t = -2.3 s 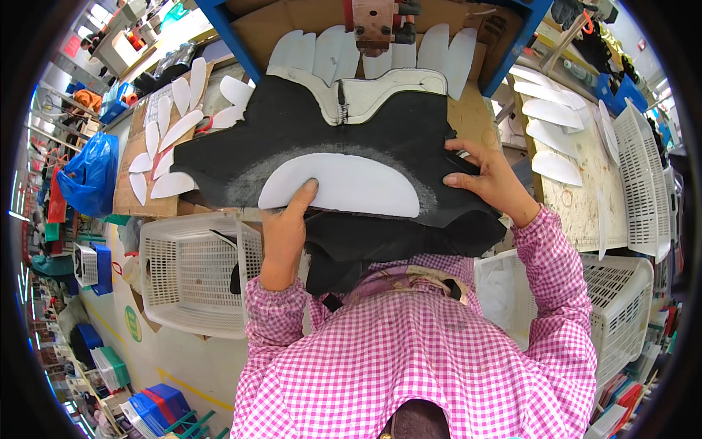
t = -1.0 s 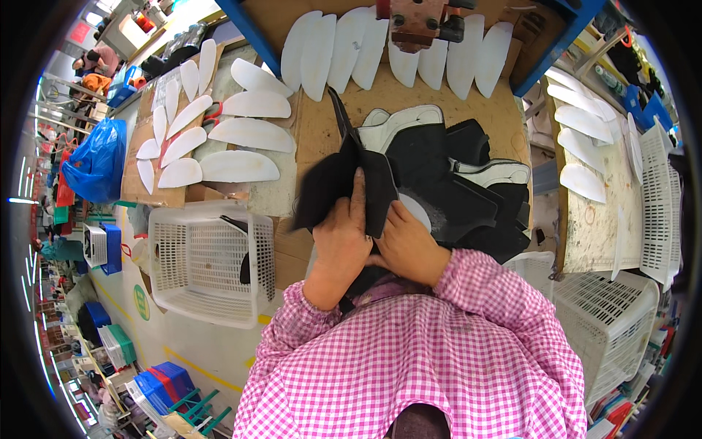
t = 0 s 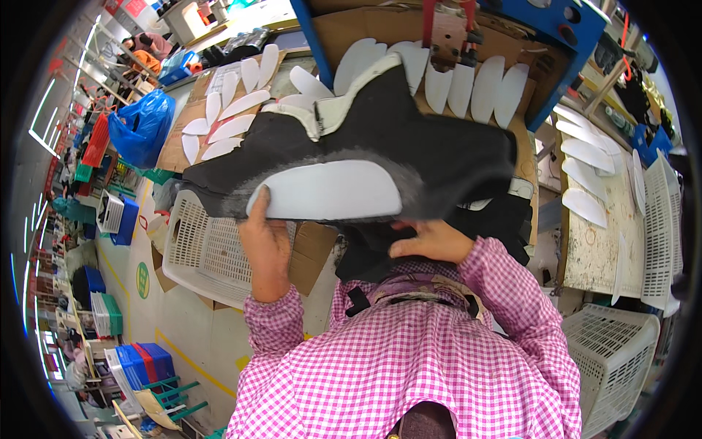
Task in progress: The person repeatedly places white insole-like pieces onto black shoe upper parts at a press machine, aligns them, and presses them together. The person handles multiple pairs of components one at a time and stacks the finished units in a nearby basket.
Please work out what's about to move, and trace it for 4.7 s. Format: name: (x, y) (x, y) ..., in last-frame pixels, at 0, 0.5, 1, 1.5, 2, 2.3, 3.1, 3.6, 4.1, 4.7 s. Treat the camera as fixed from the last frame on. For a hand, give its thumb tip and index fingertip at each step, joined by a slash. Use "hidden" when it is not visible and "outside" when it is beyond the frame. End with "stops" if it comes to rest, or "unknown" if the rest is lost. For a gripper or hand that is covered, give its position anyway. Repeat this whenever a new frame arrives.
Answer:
black shoe upper with white insert: (340, 154) (351, 140) (313, 197) (299, 196) (215, 261) (219, 226) (269, 220) stops
black shoe upper with white collar: (483, 225) (483, 225) (483, 225) (483, 225) (483, 225) (483, 225) (483, 225) (433, 222) (440, 198) (393, 154)
left hand: (262, 191)/(262, 181) (321, 245)/(323, 220) (336, 213)/(320, 197) (240, 255)/(237, 253) (184, 279)/(184, 267) (227, 253)/(226, 251) (291, 236)/(294, 218) (358, 275)/(369, 273) (366, 281)/(381, 271) (329, 165)/(337, 150)
right hand: (387, 250)/(380, 213) (405, 171)/(398, 157) (358, 217)/(345, 176) (352, 208)/(320, 169) (321, 256)/(271, 225) (366, 261)/(336, 230) (455, 204)/(471, 174) (484, 199)/(496, 182) (520, 214)/(529, 210) (503, 149)/(509, 124)

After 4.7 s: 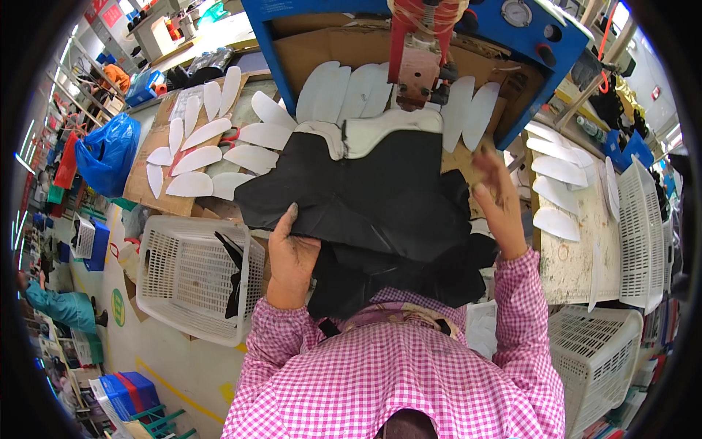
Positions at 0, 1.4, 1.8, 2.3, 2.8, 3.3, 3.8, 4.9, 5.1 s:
black shoe upper with white collar: (356, 192) (412, 157) (427, 145) (416, 147) (432, 152) (347, 115) (391, 137) (392, 217) (392, 217)
left hand: (292, 207)/(299, 189) (332, 164)/(339, 159) (335, 131)/(346, 130) (335, 159)/(331, 146) (358, 151)/(351, 130) (255, 132)/(258, 124) (299, 141)/(299, 129) (273, 244)/(279, 236) (244, 245)/(249, 238)
right hand: (472, 183)/(479, 154) (525, 188)/(520, 177) (528, 182)/(526, 172) (527, 171)/(525, 163) (538, 185)/(537, 175) (467, 131)/(465, 122) (502, 161)/(502, 152) (478, 153)/(480, 151) (470, 151)/(471, 150)

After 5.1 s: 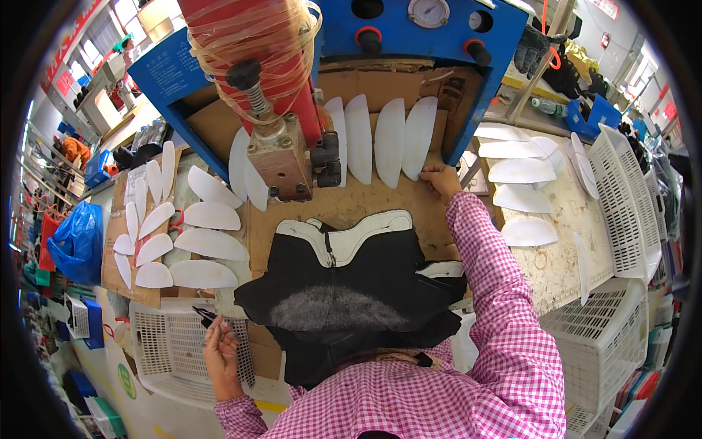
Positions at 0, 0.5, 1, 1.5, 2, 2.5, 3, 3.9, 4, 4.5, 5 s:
black shoe upper with white collar: (338, 283) (338, 283) (338, 283) (338, 283) (338, 283) (338, 283) (338, 283) (334, 264) (332, 270) (322, 262) (323, 263)
white curved insert piece: (419, 137) (424, 141) (446, 148) outside (262, 432) (250, 402) outside outside outside (299, 371) (277, 371)
left hand: (215, 326)/(218, 316) (205, 322)/(205, 308) (204, 323)/(206, 309) (361, 243)/(359, 220) (292, 306)/(312, 262) (289, 296)/(321, 255) (291, 333)/(303, 324) (307, 290)/(313, 281) (304, 305)/(307, 291) (315, 311)/(303, 289) (319, 310)/(305, 287)
right hand: (420, 174)/(421, 171) (404, 176)/(409, 173) (437, 164)/(440, 165) (473, 297)/(479, 293) (402, 360)/(380, 309) (383, 357)/(340, 284) (457, 292)/(438, 245) (460, 285)/(435, 246) (470, 290)/(440, 244) (373, 325)/(343, 314) (358, 327)/(323, 314)

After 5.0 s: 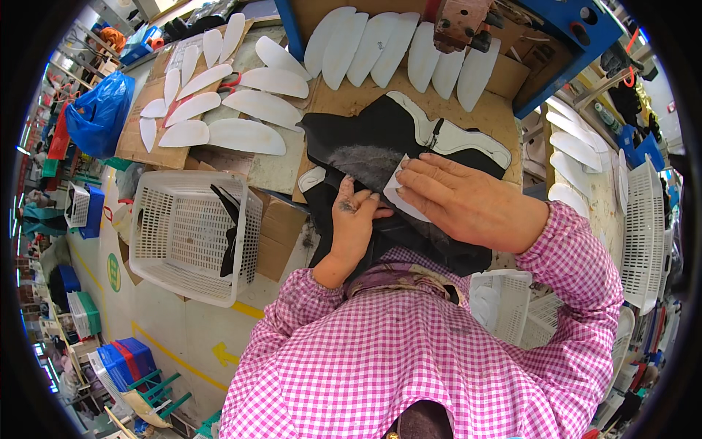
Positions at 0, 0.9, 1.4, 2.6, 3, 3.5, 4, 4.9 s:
black shoe upper with white collar: (389, 151) (392, 138) (396, 135) (398, 162) (391, 163) (391, 158) (450, 186) (402, 169)
white curved insert piece: (403, 192) (410, 206) (395, 187) (400, 193) (388, 194) hidden hidden (420, 188)
left hand: (376, 195)/(365, 169) (402, 185)/(400, 163) (385, 164)/(386, 162) (370, 186)/(367, 175) (366, 191)/(360, 182) (397, 211)/(402, 178) (435, 242)/(433, 233) (384, 242)/(369, 230)
right hand: (434, 210)/(404, 184) (423, 201)/(399, 175) (433, 227)/(401, 178) (475, 203)/(486, 175) (394, 226)/(397, 187) (397, 229)/(396, 202) (414, 252)/(412, 236) (438, 191)/(430, 181)

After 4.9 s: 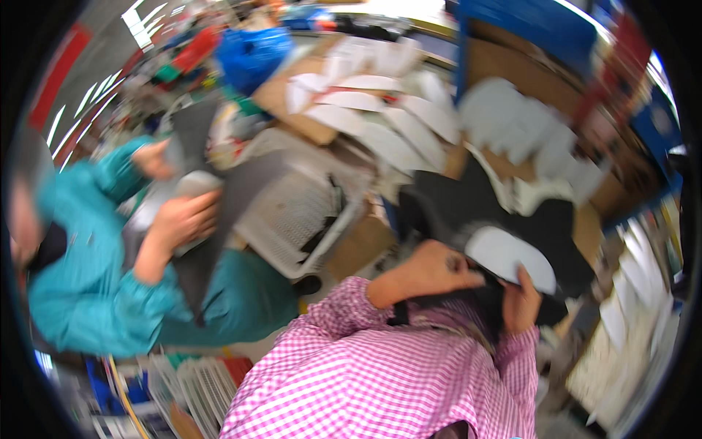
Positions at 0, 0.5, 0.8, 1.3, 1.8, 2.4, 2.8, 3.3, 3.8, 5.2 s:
black shoe upper with white collar: (505, 236) (490, 231) (499, 240) (513, 239) (523, 247) (518, 249) (517, 251) (520, 253) (523, 262) (437, 236)
white curved insert piece: (511, 258) (496, 260) (497, 269) (515, 263) (522, 291) (520, 276) (513, 275) (506, 271) (516, 283) hidden
left hand: (466, 287)/(456, 273) (474, 256)/(476, 241) (476, 255)/(476, 238) (493, 255)/(490, 237) (492, 286)/(507, 240) (501, 277)/(498, 252) (497, 273)/(494, 256) (498, 275)/(499, 245) (496, 284)/(503, 256) (266, 196)/(290, 202)
right hand: (522, 267)/(519, 256) (507, 266)/(509, 256) (501, 276)/(496, 276) (516, 270)/(511, 266) (508, 274)/(509, 265) (520, 282)/(513, 274) (517, 285)/(511, 276) (478, 290)/(471, 280) (509, 292)/(509, 282) (462, 260)/(460, 219)

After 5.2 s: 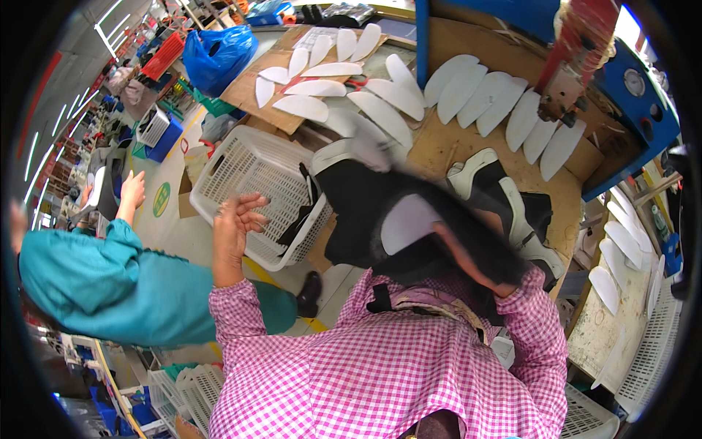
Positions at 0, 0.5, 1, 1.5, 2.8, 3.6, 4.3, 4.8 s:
black shoe upper with white collar: (406, 209) (277, 257) (269, 176) (298, 208) stops
black shoe upper with white collar: (488, 219) (488, 219) (488, 219) (488, 219) (467, 189) (465, 128) (505, 169) (511, 162)
left hand: (238, 191)/(263, 195) (228, 237)/(236, 218) (262, 197)/(265, 191) (289, 207)/(288, 196) (415, 193)/(435, 182) (393, 114)/(399, 107) (437, 125)/(453, 126) (441, 105)/(452, 107)
right hand: (437, 233)/(430, 192) (326, 231)/(285, 212) (420, 279)/(408, 243) (478, 244)/(487, 210) (565, 209)/(586, 190) (552, 168)/(549, 159) (591, 235)/(591, 224) (588, 219)/(589, 211)

